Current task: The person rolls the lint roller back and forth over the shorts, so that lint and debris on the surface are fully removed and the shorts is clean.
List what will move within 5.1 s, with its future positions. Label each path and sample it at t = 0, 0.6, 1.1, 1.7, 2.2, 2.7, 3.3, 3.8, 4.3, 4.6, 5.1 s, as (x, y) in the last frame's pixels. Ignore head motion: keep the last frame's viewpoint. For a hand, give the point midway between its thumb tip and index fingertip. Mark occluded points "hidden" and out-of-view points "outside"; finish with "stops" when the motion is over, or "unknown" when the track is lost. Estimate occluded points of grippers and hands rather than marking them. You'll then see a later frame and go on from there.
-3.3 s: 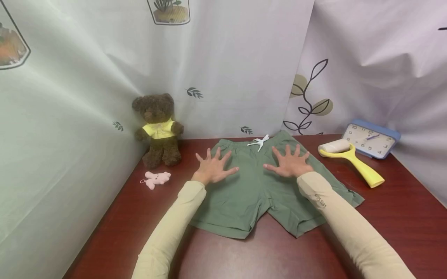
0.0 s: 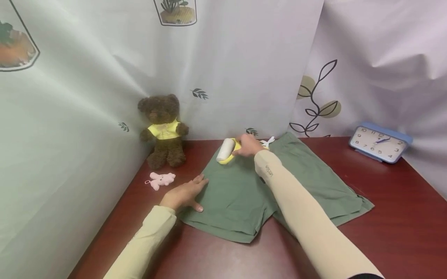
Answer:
yellow lint roller: (235, 148) (245, 150) (267, 148) (298, 149) (322, 150) (329, 151) (294, 153) (235, 166) (234, 167) (247, 167) (273, 166)
right hand: (232, 152) (241, 147) (264, 146) (296, 146) (321, 150) (328, 151) (288, 151) (230, 164) (228, 165) (241, 166) (268, 165)

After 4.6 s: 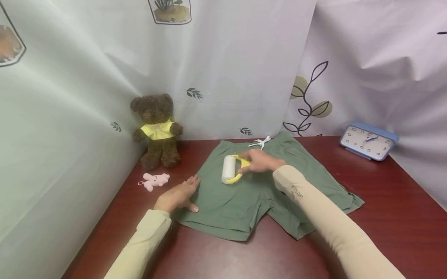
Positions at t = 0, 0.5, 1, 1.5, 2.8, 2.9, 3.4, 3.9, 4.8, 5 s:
yellow lint roller: (242, 166) (268, 165) (290, 164) (324, 165) (321, 147) (304, 149) (227, 174) (226, 177) (270, 177) (281, 176)
right hand: (236, 165) (263, 164) (286, 163) (319, 163) (315, 145) (297, 148) (222, 172) (219, 177) (265, 176) (277, 175)

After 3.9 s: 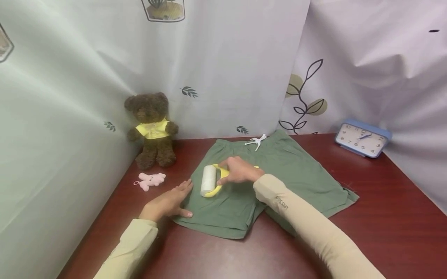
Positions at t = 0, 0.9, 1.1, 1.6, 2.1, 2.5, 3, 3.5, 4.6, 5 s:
yellow lint roller: (221, 177) (266, 176) (277, 175) (317, 172) (347, 171) (352, 171) (330, 152) (231, 187) (240, 192) (260, 191)
right hand: (214, 176) (261, 175) (272, 174) (312, 171) (345, 171) (348, 169) (322, 152) (224, 186) (234, 193) (255, 191)

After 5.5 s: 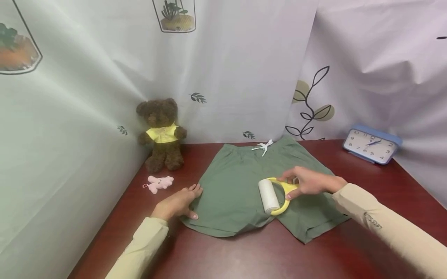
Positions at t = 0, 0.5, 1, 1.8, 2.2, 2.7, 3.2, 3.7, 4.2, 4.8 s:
yellow lint roller: (285, 192) (310, 190) (344, 187) (375, 187) (378, 186) (357, 167) (254, 195) (217, 215) (234, 212) (281, 205)
right hand: (281, 192) (304, 188) (340, 185) (374, 185) (375, 183) (351, 167) (247, 194) (209, 217) (225, 214) (275, 206)

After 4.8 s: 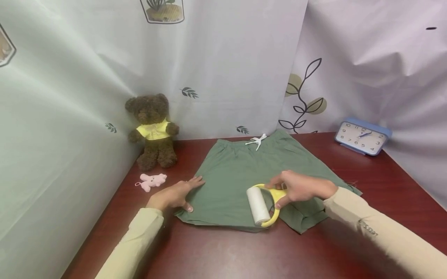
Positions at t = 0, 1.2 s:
yellow lint roller: (275, 201) (328, 194)
right hand: (269, 201) (324, 193)

